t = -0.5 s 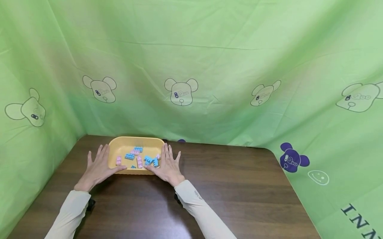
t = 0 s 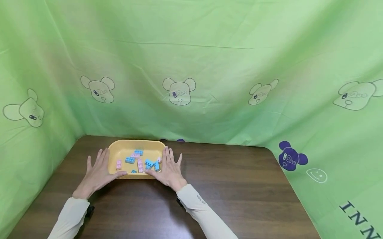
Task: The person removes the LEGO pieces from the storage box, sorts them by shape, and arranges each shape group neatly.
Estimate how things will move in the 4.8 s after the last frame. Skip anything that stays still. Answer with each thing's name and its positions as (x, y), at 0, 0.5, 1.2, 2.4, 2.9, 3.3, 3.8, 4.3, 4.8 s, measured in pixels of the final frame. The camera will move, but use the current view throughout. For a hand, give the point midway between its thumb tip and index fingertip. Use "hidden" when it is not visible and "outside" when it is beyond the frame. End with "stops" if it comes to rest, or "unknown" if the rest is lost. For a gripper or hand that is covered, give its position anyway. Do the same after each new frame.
yellow plastic storage box: (136, 159) (136, 167) (136, 178) stops
blue LEGO brick: (139, 152) (139, 160) (138, 169) (138, 169) (138, 169) (138, 169) (138, 169) hidden hidden
pink LEGO brick: (136, 156) (136, 164) (135, 173) stops
blue LEGO brick: (130, 160) (130, 169) (129, 179) stops
right hand: (166, 159) (167, 167) (168, 178) (168, 173) (159, 163) (155, 164) (147, 169) (149, 171) (150, 169)

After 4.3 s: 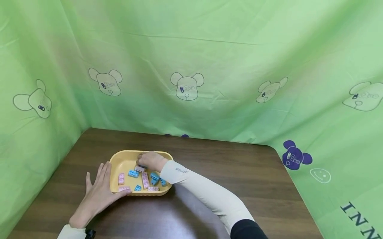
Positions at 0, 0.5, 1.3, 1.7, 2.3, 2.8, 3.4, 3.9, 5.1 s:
blue LEGO brick: hidden hidden (156, 163) (166, 163) (181, 164) (184, 170) stops
right hand: (153, 167) (154, 165) (166, 165) (173, 163) (189, 166) (193, 171) (195, 174) (194, 173) (182, 156)

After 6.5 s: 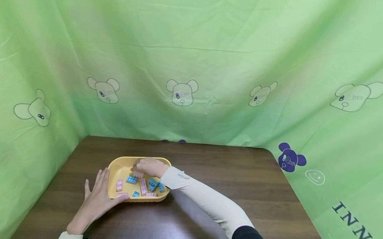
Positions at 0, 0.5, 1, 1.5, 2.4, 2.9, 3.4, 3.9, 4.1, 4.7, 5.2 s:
pink LEGO brick: (138, 175) (138, 175) (136, 175) (137, 176) (138, 172) (143, 172) (151, 171) (160, 169) (164, 169) (177, 169) (186, 173)
right hand: (147, 171) (150, 172) (145, 176) (147, 177) (145, 173) (153, 176) (161, 172) (170, 170) (174, 169) (187, 170) (196, 174)

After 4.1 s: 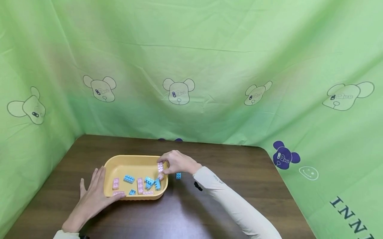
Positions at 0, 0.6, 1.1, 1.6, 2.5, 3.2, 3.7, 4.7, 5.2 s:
pink LEGO brick: (160, 167) (174, 168) (182, 171) (184, 174) stops
right hand: (170, 167) (184, 168) (192, 172) (195, 175) (195, 172) (182, 162) (165, 163) (140, 172) (137, 177)

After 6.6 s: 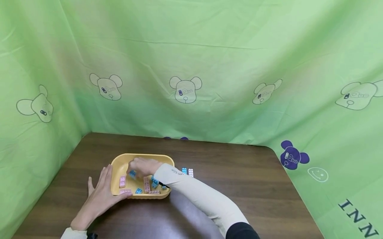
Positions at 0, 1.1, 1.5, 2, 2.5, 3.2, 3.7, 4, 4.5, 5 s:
blue LEGO brick: (133, 173) (151, 165) (159, 164) (169, 164) (181, 166) (196, 170) (198, 173) stops
right hand: (142, 176) (160, 166) (167, 166) (176, 166) (188, 167) (204, 170) (205, 174) (206, 174) (204, 173) (200, 162)

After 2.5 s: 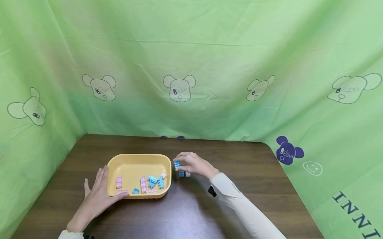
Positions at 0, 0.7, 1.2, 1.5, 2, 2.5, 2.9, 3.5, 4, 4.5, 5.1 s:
blue LEGO brick: (177, 165) (192, 168) (194, 171) stops
right hand: (184, 165) (200, 168) (202, 172) (202, 172) (201, 171) (197, 160) (184, 157) (166, 161) (151, 167) (132, 173) (126, 181)

